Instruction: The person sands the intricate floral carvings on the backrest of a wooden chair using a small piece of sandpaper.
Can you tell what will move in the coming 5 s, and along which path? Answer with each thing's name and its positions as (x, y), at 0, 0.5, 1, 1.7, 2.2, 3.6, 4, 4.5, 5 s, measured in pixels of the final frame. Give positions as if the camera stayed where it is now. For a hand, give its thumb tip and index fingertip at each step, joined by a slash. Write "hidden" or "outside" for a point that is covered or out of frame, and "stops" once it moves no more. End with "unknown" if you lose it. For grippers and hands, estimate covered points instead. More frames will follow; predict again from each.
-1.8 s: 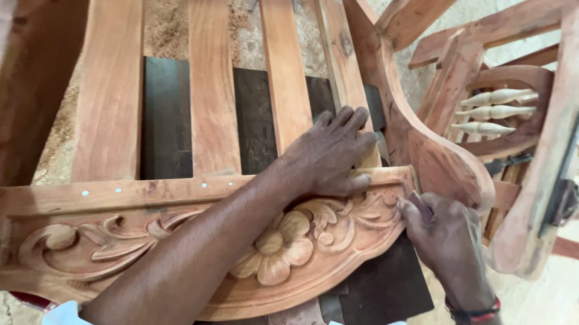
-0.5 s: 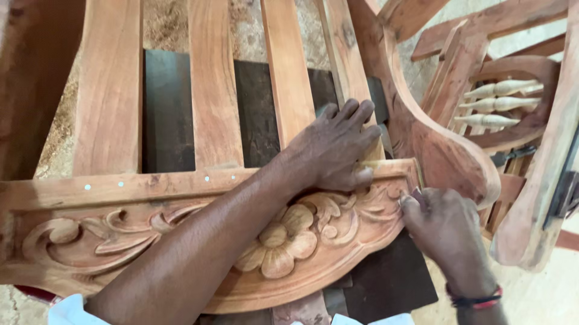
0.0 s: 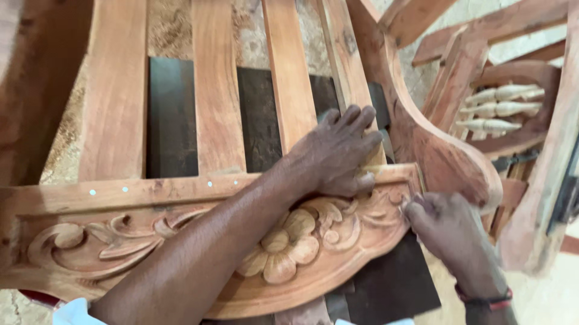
small reddish-brown piece of sandpaper: (416, 200) (421, 205) (416, 217) (408, 219) hidden (366, 175) (360, 200) (355, 202) hidden
left hand: (368, 184)/(372, 139) (367, 183)/(371, 137) (368, 183)/(373, 136) (368, 185)/(371, 142) (367, 184)/(371, 142) (373, 179)/(369, 184) (359, 203)/(355, 201) (369, 214)/(352, 209) (381, 207)/(366, 208)
right hand: (408, 206)/(411, 217) (398, 210)/(401, 216) (396, 213)/(405, 229) (397, 212)/(397, 218) (401, 211)/(408, 232) (486, 171)/(491, 150) (450, 135)/(451, 120) (438, 141)/(445, 127) (460, 144)/(454, 134)

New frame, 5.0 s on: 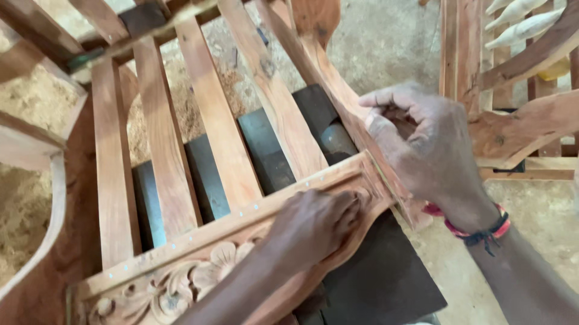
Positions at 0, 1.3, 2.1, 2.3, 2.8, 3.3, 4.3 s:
right hand: (372, 114)/(367, 103) (391, 120)/(374, 118) (395, 120)/(383, 102) (401, 123)/(382, 101) (399, 129)/(387, 99) (405, 134)/(390, 103) (410, 134)/(390, 111)

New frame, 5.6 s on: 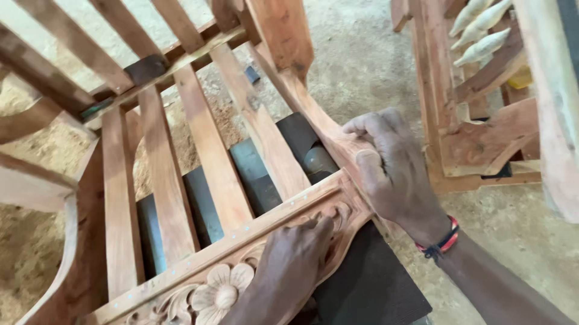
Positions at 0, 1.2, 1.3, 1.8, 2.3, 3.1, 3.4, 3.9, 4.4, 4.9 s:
left hand: (340, 234)/(334, 217) (327, 235)/(318, 219) (326, 230)/(325, 218) (335, 228)/(343, 214) (318, 212)/(313, 213) (320, 211)/(312, 216) (322, 228)/(312, 222) (313, 223)/(311, 212) (319, 227)/(313, 221) (320, 225)/(314, 223)
right hand: (370, 149)/(353, 132) (369, 152)/(358, 134) (372, 153)/(357, 131) (371, 155)/(357, 136) (368, 151)/(360, 135) (369, 150)/(366, 135) stops

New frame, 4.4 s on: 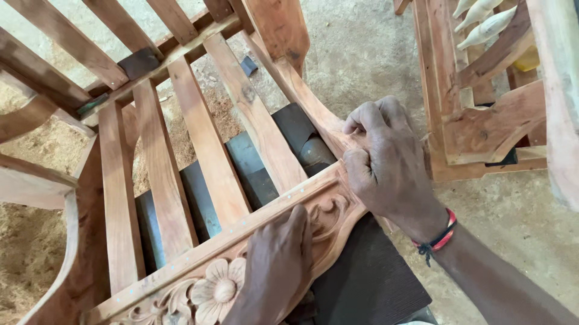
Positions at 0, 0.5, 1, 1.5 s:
left hand: (312, 222)/(307, 216) (314, 219)/(308, 218) (310, 216)/(308, 210) (297, 229)/(289, 230)

